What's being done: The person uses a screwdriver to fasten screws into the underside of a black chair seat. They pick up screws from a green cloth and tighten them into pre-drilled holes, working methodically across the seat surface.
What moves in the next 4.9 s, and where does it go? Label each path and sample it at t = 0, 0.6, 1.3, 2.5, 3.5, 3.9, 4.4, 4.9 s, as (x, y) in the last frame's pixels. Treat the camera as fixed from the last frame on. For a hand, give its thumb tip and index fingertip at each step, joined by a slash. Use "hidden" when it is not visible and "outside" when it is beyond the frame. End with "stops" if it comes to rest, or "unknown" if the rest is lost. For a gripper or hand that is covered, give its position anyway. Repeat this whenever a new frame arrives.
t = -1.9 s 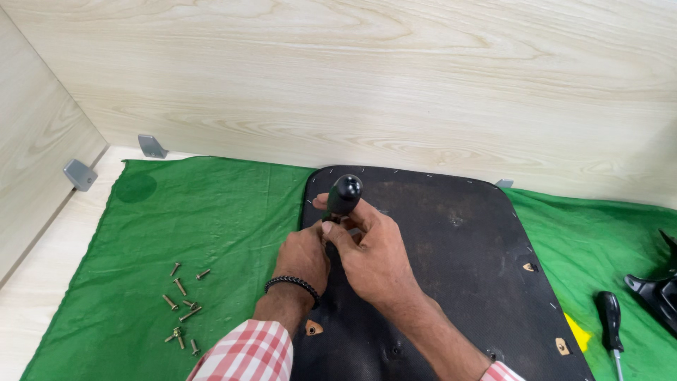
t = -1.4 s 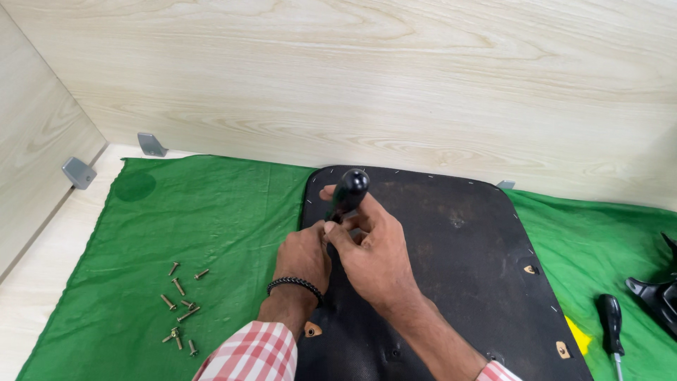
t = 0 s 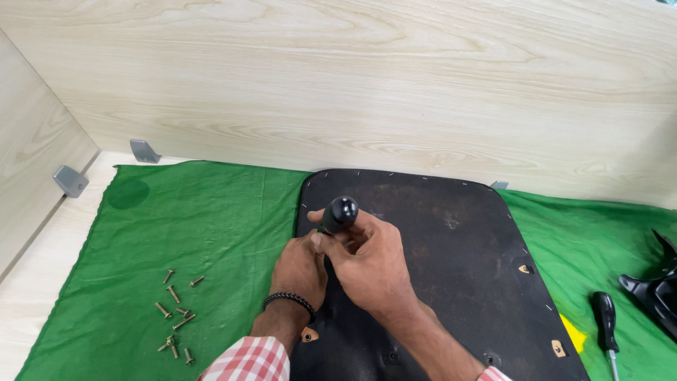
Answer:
black-handled screwdriver: (334, 221) (351, 224) (344, 213) (339, 215) (335, 214) (345, 226) (337, 228) (338, 222)
left hand: (320, 240)/(324, 242) (326, 240)/(329, 240) (322, 236)/(321, 247) (320, 236)/(326, 245) (325, 236)/(326, 243) (329, 247)/(335, 236) (326, 246)/(336, 234) (320, 238)/(324, 242)
right hand: (315, 239)/(311, 222) (322, 234)/(329, 217) (318, 229)/(327, 212) (315, 238)/(334, 228) (318, 235)/(328, 223) (320, 236)/(319, 219) (315, 242)/(316, 219) (312, 239)/(336, 233)

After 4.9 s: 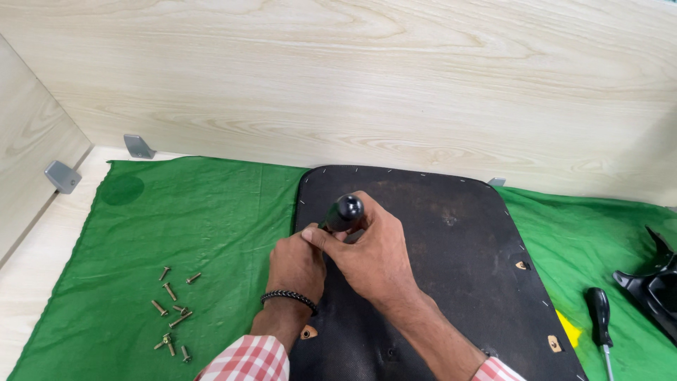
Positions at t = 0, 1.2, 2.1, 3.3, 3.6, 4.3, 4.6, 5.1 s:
black-handled screwdriver: (336, 219) (330, 206) (337, 208) (335, 205) (330, 198) (329, 202) (332, 204) (333, 211)
left hand: (318, 235)/(322, 239) (329, 239)/(322, 202) (328, 237)/(327, 241) (325, 237)/(327, 236) (328, 236)/(324, 225) (322, 236)/(325, 228) (328, 239)/(326, 230) (329, 244)/(329, 229)
right hand: (310, 236)/(334, 230) (320, 227)/(319, 212) (313, 225)/(331, 220) (314, 225)/(333, 216) (321, 222)/(325, 206) (318, 226)/(326, 213) (318, 225)/(319, 201) (308, 229)/(323, 215)

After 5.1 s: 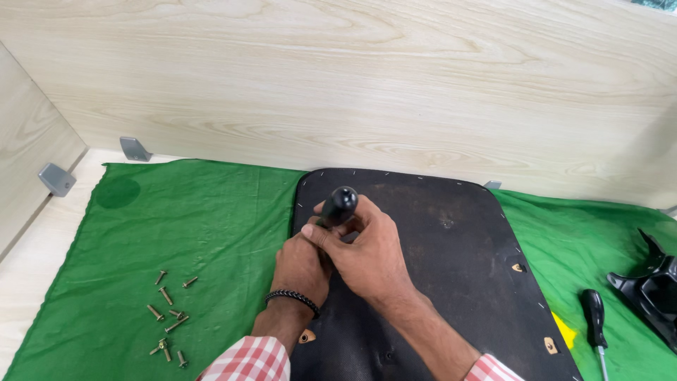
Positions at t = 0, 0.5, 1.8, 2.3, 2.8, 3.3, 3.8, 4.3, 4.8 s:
black-handled screwdriver: (332, 214) (330, 209) (340, 214) (339, 209) (332, 209) (323, 200) (324, 202) (324, 199) (329, 202)
left hand: (327, 247)/(328, 232) (328, 240)/(326, 227) (316, 243)/(321, 244) (321, 231)/(325, 224) (321, 230)/(322, 223) (320, 238)/(316, 227) (316, 238)/(315, 224) (320, 239)/(314, 215) (327, 241)/(317, 219)
right hand: (308, 232)/(322, 217) (308, 230)/(320, 222) (310, 230)/(337, 230) (315, 230)/(336, 225) (318, 231)/(330, 221) (318, 225)/(320, 202) (317, 228)/(325, 215) (314, 223)/(313, 209) (315, 226)/(316, 209)

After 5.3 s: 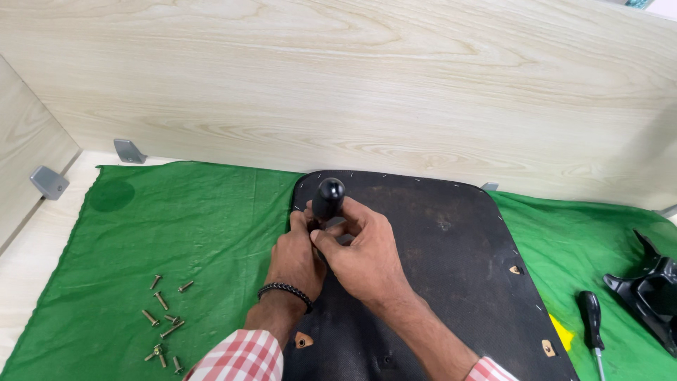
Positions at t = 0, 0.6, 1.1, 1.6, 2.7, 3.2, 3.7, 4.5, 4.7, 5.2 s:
left hand: (317, 242)/(309, 228) (317, 234)/(310, 223) (319, 233)/(307, 224) (312, 239)/(311, 239) (312, 239)/(311, 243) (315, 238)/(317, 231) (313, 237)/(322, 229) (319, 234)/(315, 235) (314, 238)/(310, 242) (316, 239)/(314, 245)
right hand: (312, 234)/(309, 213) (311, 231)/(314, 215) (311, 234)/(308, 213) (313, 233)/(314, 212) (308, 232)/(322, 216) (307, 234)/(320, 225) (312, 229)/(318, 217) (306, 230)/(327, 228) (308, 233)/(322, 221) (305, 232)/(329, 227)

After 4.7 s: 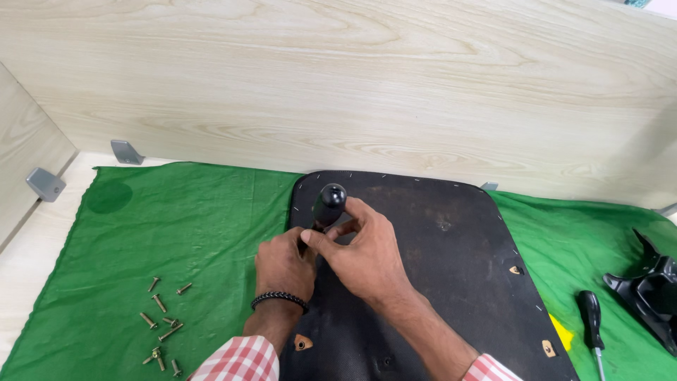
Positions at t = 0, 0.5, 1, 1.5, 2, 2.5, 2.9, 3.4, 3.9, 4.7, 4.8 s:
left hand: (313, 241)/(308, 245) (314, 242)/(312, 247) (312, 244)/(319, 238) (314, 241)/(318, 246) (316, 240)/(312, 258) (315, 244)/(317, 250) (313, 243)/(318, 242) (314, 240)/(311, 253) (307, 247)/(315, 240) stops
right hand: (306, 237)/(321, 224) (303, 236)/(327, 230) (316, 235)/(321, 220) (308, 236)/(317, 216) (308, 238)/(332, 237) (311, 233)/(325, 231) (315, 234)/(317, 210) (305, 235)/(332, 235) (311, 235)/(319, 224) (315, 237)/(317, 230) (315, 236)/(322, 226)

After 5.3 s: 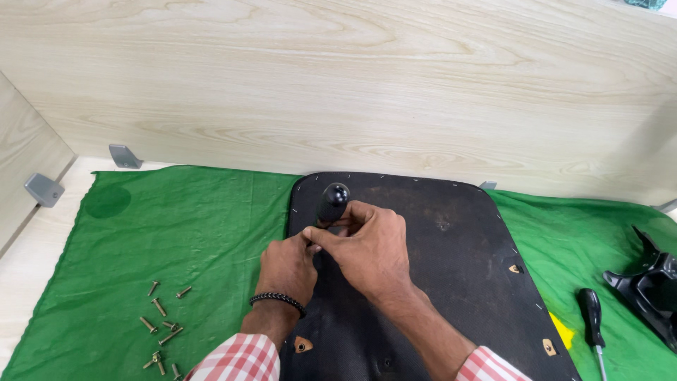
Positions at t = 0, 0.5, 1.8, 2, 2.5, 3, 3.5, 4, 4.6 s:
right hand: (313, 234)/(326, 233) (316, 240)/(314, 228) (315, 231)/(315, 217) (316, 234)/(318, 219) (310, 232)/(317, 221) (319, 227)/(309, 209) (309, 231)/(309, 211) (308, 227)/(318, 216) (310, 229)/(328, 206)

